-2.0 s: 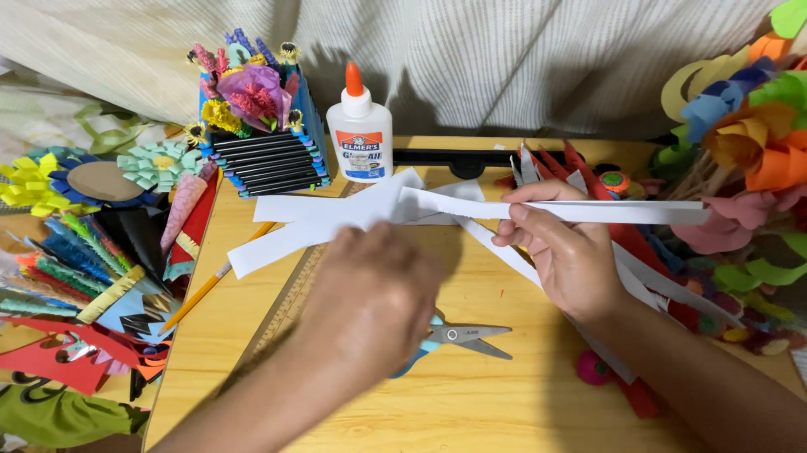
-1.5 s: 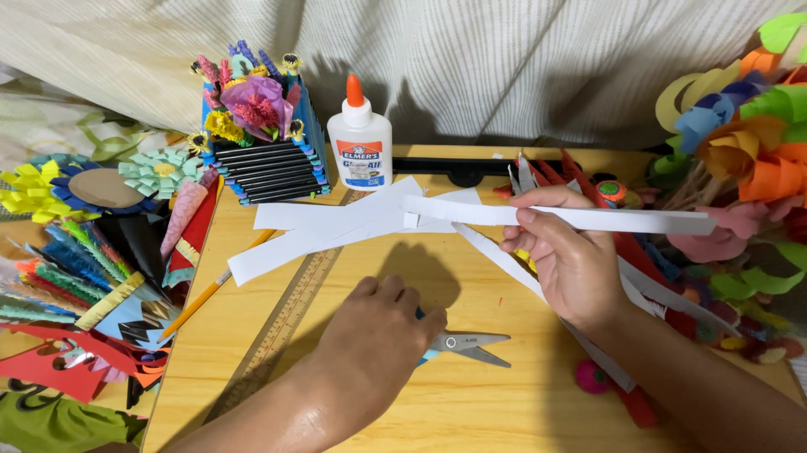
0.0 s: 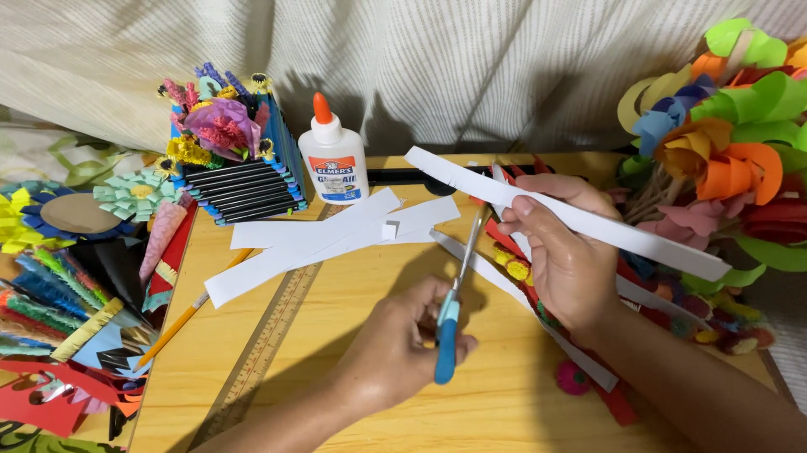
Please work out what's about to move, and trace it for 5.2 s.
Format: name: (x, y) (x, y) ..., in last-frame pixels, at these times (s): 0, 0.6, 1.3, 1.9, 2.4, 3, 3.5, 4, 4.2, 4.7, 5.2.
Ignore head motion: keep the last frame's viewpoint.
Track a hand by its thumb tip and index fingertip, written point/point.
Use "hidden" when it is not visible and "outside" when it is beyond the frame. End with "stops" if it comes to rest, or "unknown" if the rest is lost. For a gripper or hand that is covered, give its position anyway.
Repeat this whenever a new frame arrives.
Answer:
folded white paper strip: (561, 213) (529, 247) (516, 260) stops
left hand: (476, 344)/(460, 318) (481, 348)/(465, 303) (454, 342)/(469, 289) (457, 348)/(466, 293) (464, 344)/(444, 320) (465, 347)/(442, 315) (463, 339)/(442, 318) (461, 341)/(438, 322) (465, 350)/(442, 324) stops
right hand: (521, 200)/(523, 190) (495, 246)/(492, 225) (483, 264)/(489, 248) stops

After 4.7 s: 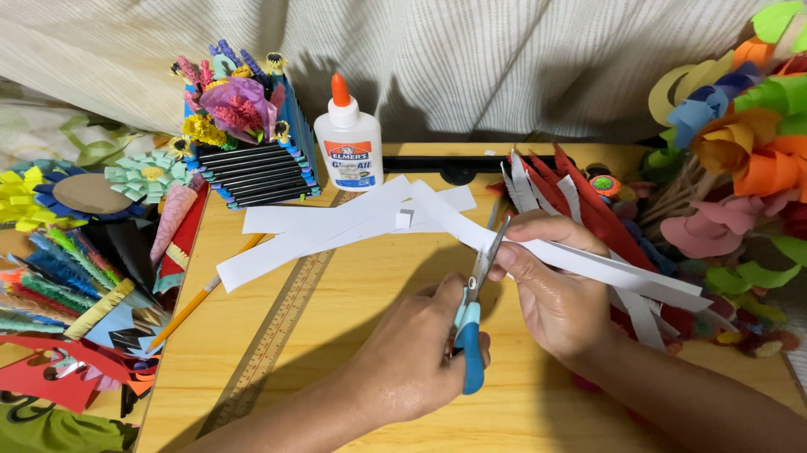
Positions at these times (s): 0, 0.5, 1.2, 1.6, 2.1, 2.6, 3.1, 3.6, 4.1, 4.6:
left hand: (483, 342)/(462, 316) (478, 342)/(462, 316) (479, 341)/(457, 316) (472, 334)/(454, 316) (480, 338)/(456, 315) (479, 343)/(457, 319) (480, 342)/(464, 316) (480, 341)/(467, 313) (476, 336)/(472, 309) (453, 337)/(462, 315)

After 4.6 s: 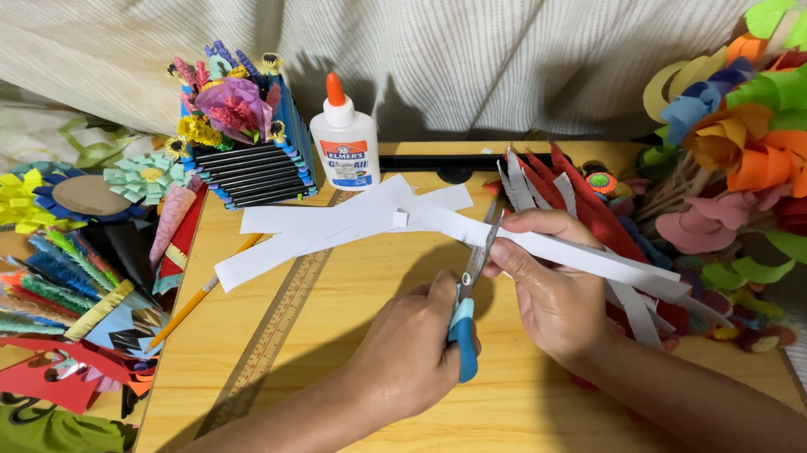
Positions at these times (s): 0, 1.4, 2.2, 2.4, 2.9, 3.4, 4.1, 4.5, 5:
left hand: (449, 335)/(458, 313) (453, 331)/(454, 309) (455, 338)/(460, 317) (476, 336)/(457, 312) (479, 340)/(456, 312) (479, 340)/(456, 312) (462, 329)/(455, 314) (457, 340)/(463, 312) (454, 338)/(458, 319)

